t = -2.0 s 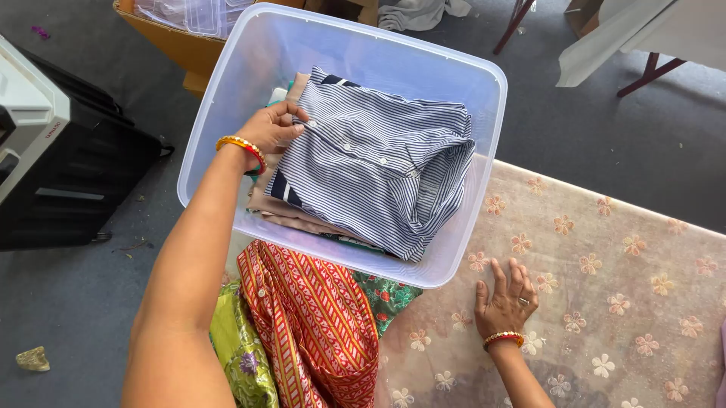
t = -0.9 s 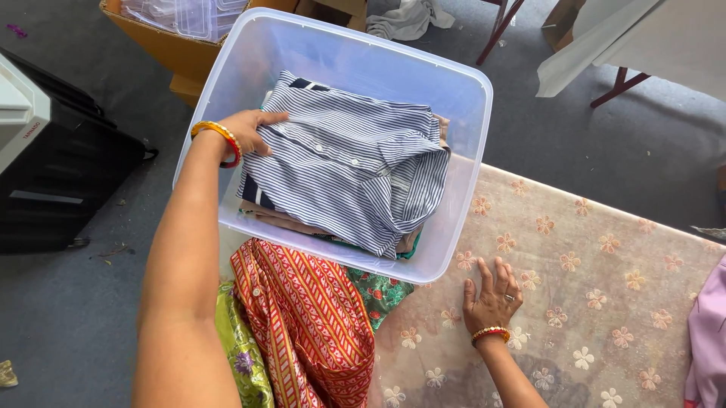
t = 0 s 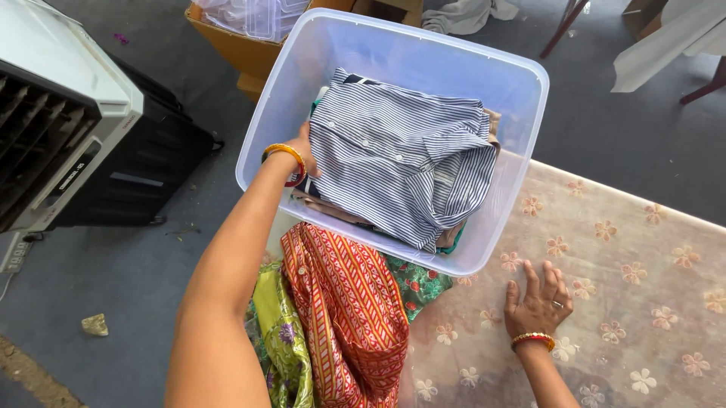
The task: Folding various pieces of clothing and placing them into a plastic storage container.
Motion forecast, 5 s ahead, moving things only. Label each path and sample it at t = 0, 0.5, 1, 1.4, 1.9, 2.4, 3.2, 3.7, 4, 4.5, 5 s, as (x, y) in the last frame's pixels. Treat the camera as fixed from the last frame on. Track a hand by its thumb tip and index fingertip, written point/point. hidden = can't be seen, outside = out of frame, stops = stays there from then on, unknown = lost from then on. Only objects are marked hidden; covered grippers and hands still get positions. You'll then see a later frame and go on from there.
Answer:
blue and white striped shirt: (399, 156) (389, 153) (385, 153) (386, 151) (383, 151) (382, 150) (374, 146) (373, 143) (370, 143) (376, 145) (369, 143)
left hand: (318, 175)/(302, 119) (395, 199)/(413, 196) (439, 191)/(450, 188) (430, 197)/(472, 200) (421, 184)/(426, 183) (423, 182)/(423, 180) (415, 181)/(436, 178) (419, 178)/(437, 169) (425, 180)/(444, 167) (433, 175)/(445, 160) (439, 189)/(456, 161)
right hand: (510, 284)/(526, 264) (508, 283)/(524, 264) (508, 282)/(523, 263) (509, 283)/(524, 264) (508, 283)/(524, 264) (509, 282)/(525, 263) (468, 237)/(453, 223) (461, 205)/(441, 176) (492, 201)/(473, 180) (467, 212)/(449, 198) (489, 189)/(484, 157)

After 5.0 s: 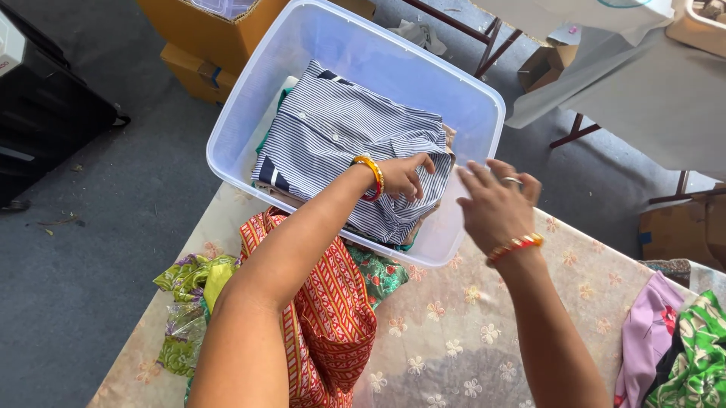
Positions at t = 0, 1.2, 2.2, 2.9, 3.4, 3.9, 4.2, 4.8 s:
blue and white striped shirt: (349, 143) (359, 160) (379, 171) (368, 162) stops
left hand: (411, 196)/(429, 173) (291, 120)/(291, 117) (426, 192)/(442, 143) outside outside outside outside outside
right hand: (463, 199)/(462, 171) (467, 351)/(482, 334) (472, 353)/(486, 335) outside outside outside outside outside

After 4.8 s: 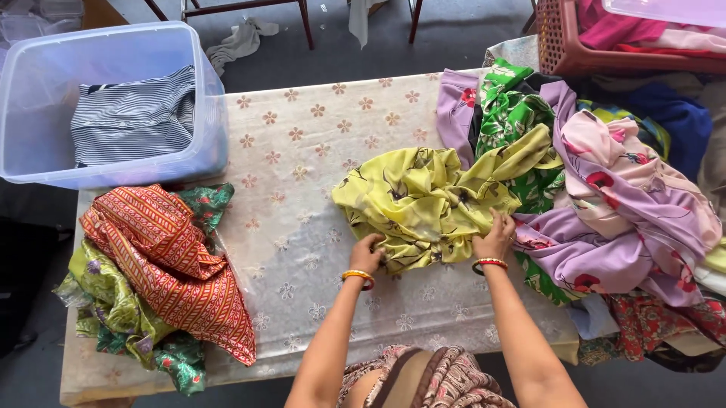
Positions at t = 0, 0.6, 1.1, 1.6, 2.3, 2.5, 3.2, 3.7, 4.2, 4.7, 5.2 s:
yellow floral garment: (431, 204) (388, 206) (385, 208) (376, 203) (365, 190) (368, 187) (394, 159) (350, 185) (345, 150) (355, 157) (361, 188)
left hand: (383, 248)/(382, 235) (342, 260)/(348, 243) (353, 271)/(360, 260) (323, 268)/(327, 255) (263, 243)/(261, 239) (271, 224)/(255, 212) (286, 171)/(287, 164) (227, 131)/(228, 118) (327, 248)/(311, 220) (298, 253)/(300, 244) (281, 287)/(289, 279)
right hand: (476, 232)/(491, 208) (377, 295)/(376, 289) (400, 161)/(397, 144) (376, 170)/(372, 153) (371, 227)/(369, 195) (372, 216)/(371, 214) (528, 89)/(539, 88) (345, 311)/(338, 302) (391, 244)/(386, 232) (446, 191)/(453, 175) (455, 238)/(454, 236)

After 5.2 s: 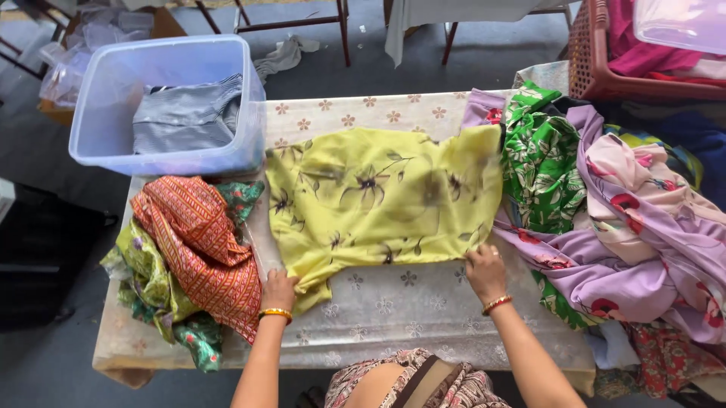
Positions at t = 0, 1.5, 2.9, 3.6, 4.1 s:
yellow floral garment: (380, 198) (378, 198) (392, 165) (390, 206) (389, 202)
left hand: (291, 284)/(300, 277) (307, 200)/(311, 181) (269, 133)/(264, 129) (296, 262)/(298, 246) (297, 262)/(291, 251)
right hand: (466, 258)/(466, 255) (468, 230)/(472, 220) (556, 140)/(550, 143) (485, 288)/(492, 287) (465, 264)/(473, 251)

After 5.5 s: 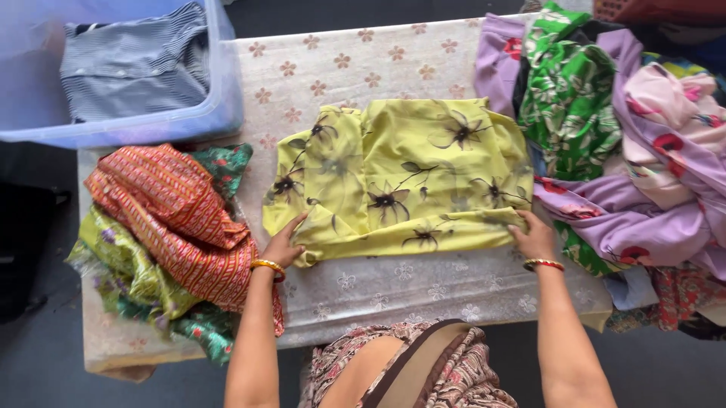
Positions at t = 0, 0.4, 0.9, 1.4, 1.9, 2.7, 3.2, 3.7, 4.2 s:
yellow floral garment: (397, 181) (388, 183) (382, 181) (386, 194) (383, 192) (379, 185) (373, 185) (356, 184) (382, 189)
left hand: (307, 248)/(305, 211) (311, 187)/(303, 172) (361, 181)/(371, 174) (312, 254)/(298, 231) (293, 245)/(292, 238) (296, 256)/(297, 251) (334, 261)/(330, 239) (349, 260)/(343, 230) (353, 259)/(347, 232)
right hand: (508, 227)/(517, 209) (445, 229)/(444, 210) (443, 238)/(446, 222) (426, 236)/(432, 205) (490, 196)/(495, 190) (472, 231)/(482, 210) (491, 230)/(531, 227) (427, 220)/(418, 202) (498, 234)/(519, 223)

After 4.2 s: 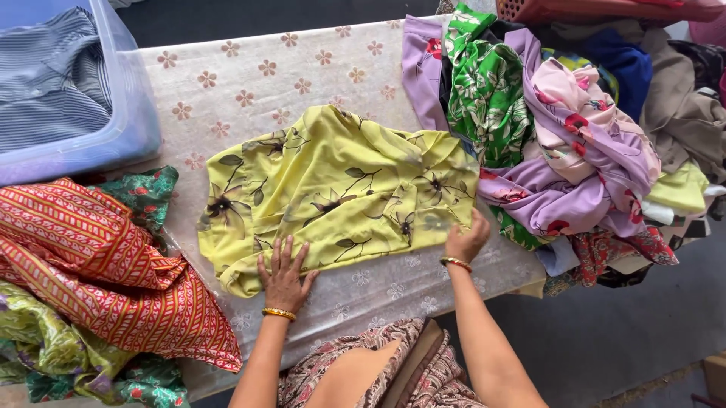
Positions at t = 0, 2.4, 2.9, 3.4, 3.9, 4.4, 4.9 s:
yellow floral garment: (338, 195) (346, 203) (340, 201) (339, 198) (339, 203) (346, 221) (354, 233)
lilac garment with red flowers: (567, 193) hidden hidden (565, 97) stops
left hand: (317, 271)/(307, 244) (323, 259)/(316, 232) (319, 255)/(311, 228) (320, 250)/(313, 227) (266, 156)/(266, 143) (245, 237)/(250, 230) (321, 219)/(316, 216)

